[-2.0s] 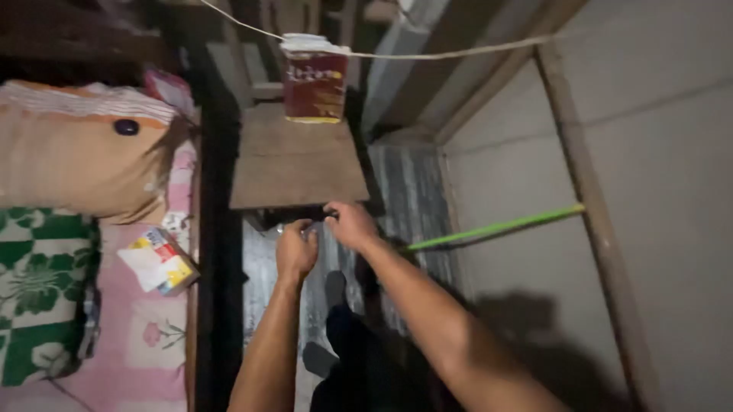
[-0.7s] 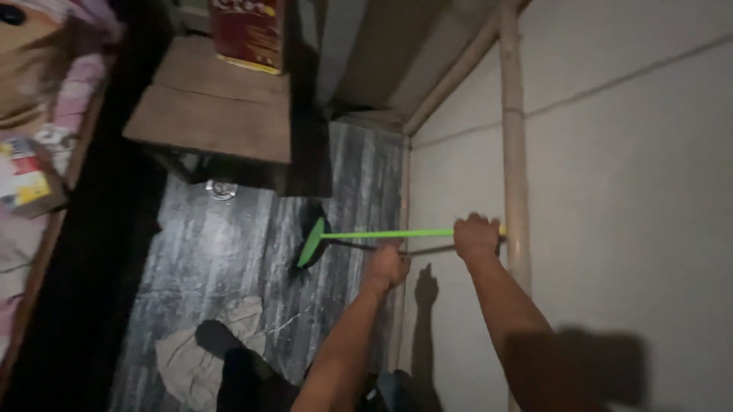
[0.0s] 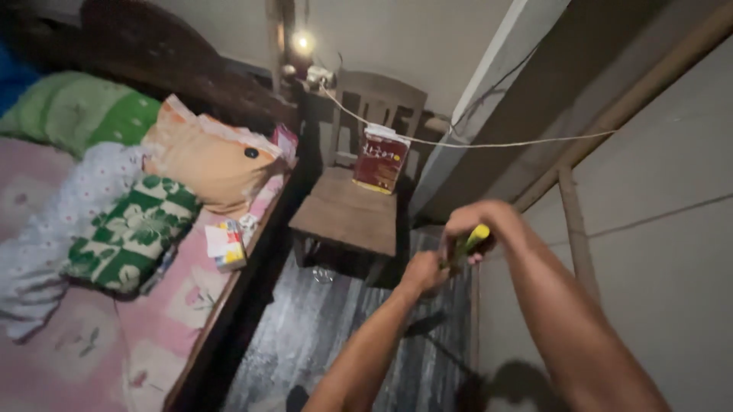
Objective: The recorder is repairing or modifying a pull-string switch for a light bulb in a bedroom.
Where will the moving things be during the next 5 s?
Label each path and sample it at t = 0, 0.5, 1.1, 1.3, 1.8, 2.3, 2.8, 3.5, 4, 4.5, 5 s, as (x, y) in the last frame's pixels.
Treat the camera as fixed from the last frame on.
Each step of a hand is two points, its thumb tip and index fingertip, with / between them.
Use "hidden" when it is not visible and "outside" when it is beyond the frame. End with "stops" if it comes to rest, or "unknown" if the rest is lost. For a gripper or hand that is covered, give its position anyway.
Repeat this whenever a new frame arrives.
green broom with yellow tip: (458, 252) (425, 226) (321, 245) (291, 247) (257, 200) (253, 253) (258, 279) (275, 261) (326, 277) (283, 277) (290, 284)
left hand: (446, 271)/(442, 262) (430, 228)/(430, 219) (352, 274)/(353, 251) (322, 283)/(323, 260) (296, 228)/(300, 211) (277, 276)/(291, 265) (286, 300)/(282, 276) (244, 342)/(244, 305) (277, 387)/(280, 340) (262, 383)/(254, 342) (260, 374)/(257, 345)
right hand: (448, 254)/(452, 259) (430, 234)/(436, 232) (346, 265)/(347, 274) (314, 282)/(306, 282) (254, 236)/(266, 235) (188, 311)/(226, 299) (315, 276)/(318, 278) (275, 286)/(279, 281) (315, 311)/(331, 300) (288, 312)/(295, 302) (276, 321)/(290, 320)

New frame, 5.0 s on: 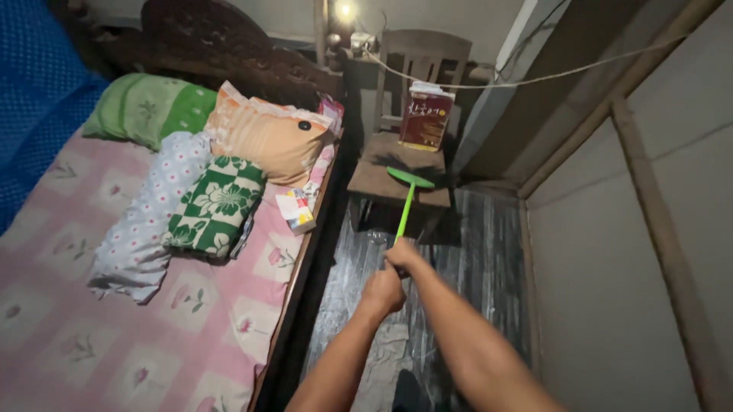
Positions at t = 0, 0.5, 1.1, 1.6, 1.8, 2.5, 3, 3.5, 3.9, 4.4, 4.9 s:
green broom with yellow tip: (405, 213) (400, 217) (396, 217) (395, 222) (377, 223) (394, 222) (388, 223) (437, 206) (392, 196) (455, 208) (387, 173)
left hand: (393, 285)/(384, 265) (394, 278)/(384, 270) (384, 280)/(375, 270) (373, 314)/(365, 286) (378, 320)/(362, 289) (390, 313)/(378, 296) (408, 313)/(383, 290) (411, 298)/(402, 265) (390, 265)/(391, 256) (416, 270)/(416, 262) (375, 230)/(368, 224)
right hand: (383, 254)/(393, 253) (382, 253)/(396, 254) (377, 258)/(389, 258) (375, 271)/(380, 274) (368, 273)/(374, 269) (387, 272)/(394, 258) (387, 272)/(392, 257) (416, 250)/(426, 238) (380, 237)/(382, 226) (423, 247)/(432, 244) (370, 213)/(378, 207)

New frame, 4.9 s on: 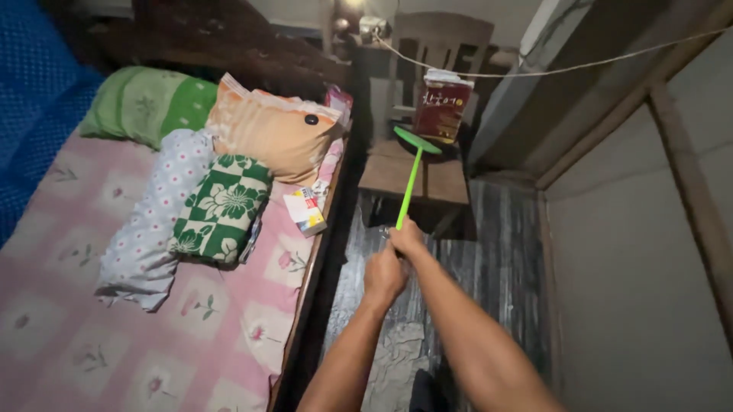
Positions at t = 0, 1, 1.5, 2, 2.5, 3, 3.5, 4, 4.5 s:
green broom with yellow tip: (410, 187) (458, 239) (407, 241) (478, 248) (403, 239) (472, 247) (397, 237) (489, 253) (422, 239)
left hand: (402, 256)/(393, 248) (431, 349)/(423, 321) (421, 352)/(397, 317) (453, 358)/(436, 319) (409, 359)/(387, 324) (448, 373)/(432, 327) (422, 351)/(394, 318) (454, 347)/(450, 323) (429, 354)/(413, 322)
right hand: (391, 228)/(399, 220) (438, 275)/(441, 272) (402, 280)/(400, 274) (443, 283)/(443, 281) (394, 294)/(393, 293) (450, 288)/(457, 286) (396, 292)/(397, 290) (460, 288)/(462, 286) (414, 293)/(418, 292)

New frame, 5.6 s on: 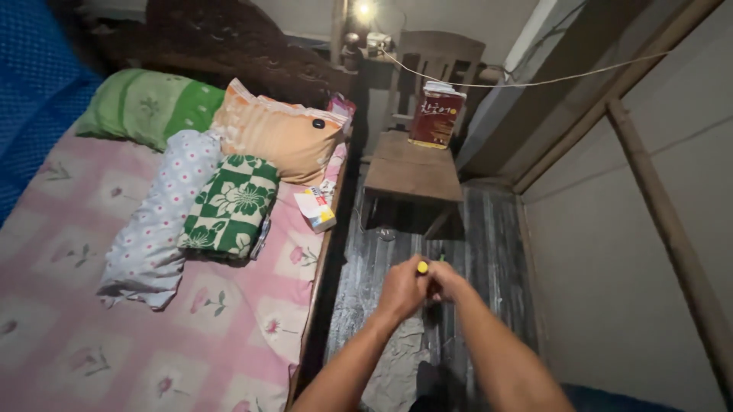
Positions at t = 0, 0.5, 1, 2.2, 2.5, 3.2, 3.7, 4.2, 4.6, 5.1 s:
green broom with yellow tip: (428, 268) (340, 263) (336, 225) (307, 153) stops
black plug adapter with white cord: hidden hidden hidden hidden hidden hidden (381, 234) (384, 231) (401, 176) (429, 102)
left hand: (430, 272)/(429, 261) (322, 212)/(314, 208) (289, 204)/(287, 198) (361, 222)/(358, 215) (381, 229)/(375, 223) (389, 240)/(380, 230) (383, 236)/(375, 230) (387, 235)/(377, 227) (405, 178)/(402, 175) (436, 90)/(432, 96)
right hand: (418, 270)/(420, 276) (372, 258)/(371, 261) (399, 254)/(399, 250) (398, 227)/(401, 216) (406, 234)/(406, 222) (396, 239)/(389, 229) (383, 233)/(377, 225) (391, 230)/(379, 224) (412, 185)/(400, 174) (439, 122)/(434, 97)

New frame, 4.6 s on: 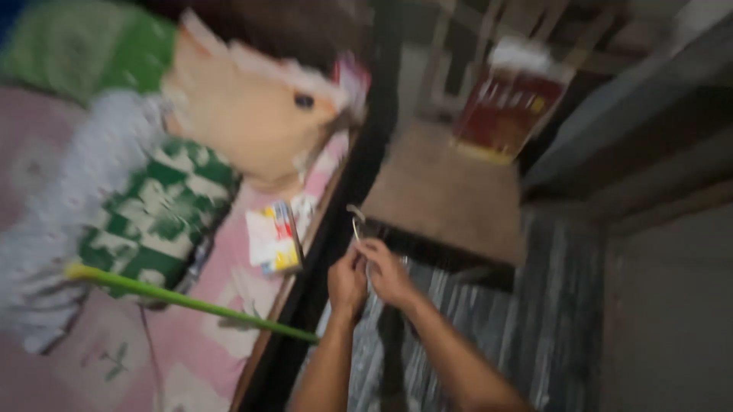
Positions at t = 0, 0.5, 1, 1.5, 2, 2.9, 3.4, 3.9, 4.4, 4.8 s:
black plug adapter with white cord: (360, 246) (362, 173) (404, 14) outside outside outside outside outside outside outside
left hand: (363, 254)/(361, 244) (357, 160)/(356, 168) (393, 72)/(399, 95) outside outside outside outside outside outside outside
right hand: (375, 266)/(356, 245) (399, 221)/(397, 147) outside outside outside outside outside outside outside outside

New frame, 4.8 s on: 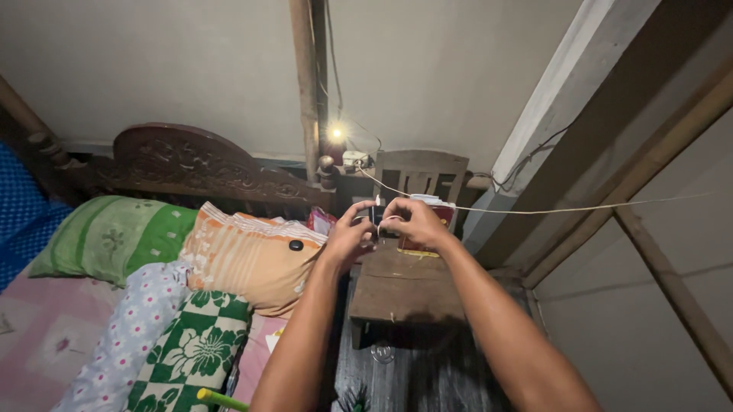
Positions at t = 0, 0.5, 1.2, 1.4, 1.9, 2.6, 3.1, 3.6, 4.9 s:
black plug adapter with white cord: (376, 217) (350, 215) (308, 250) (309, 299) (306, 335) (305, 325) (324, 233) (348, 220) (349, 234)
crumpled white tissue: hidden hidden hidden hidden (321, 331) (326, 314) (333, 226) (347, 210) (359, 224)
left hand: (375, 225)/(374, 204) (350, 220)/(340, 206) (313, 255)/(305, 247) (315, 302)/(306, 296) (310, 338)/(298, 334) (306, 325)/(299, 322) (331, 239)/(327, 225) (353, 232)/(344, 210) (349, 228)/(358, 230)
right hand: (384, 224)/(388, 220) (359, 239)/(364, 236) (318, 266)/(319, 265) (320, 306)/(321, 307) (326, 334)/(321, 323) (316, 309)/(319, 304) (333, 231)/(334, 215) (354, 212)/(348, 198) (358, 225)/(359, 215)

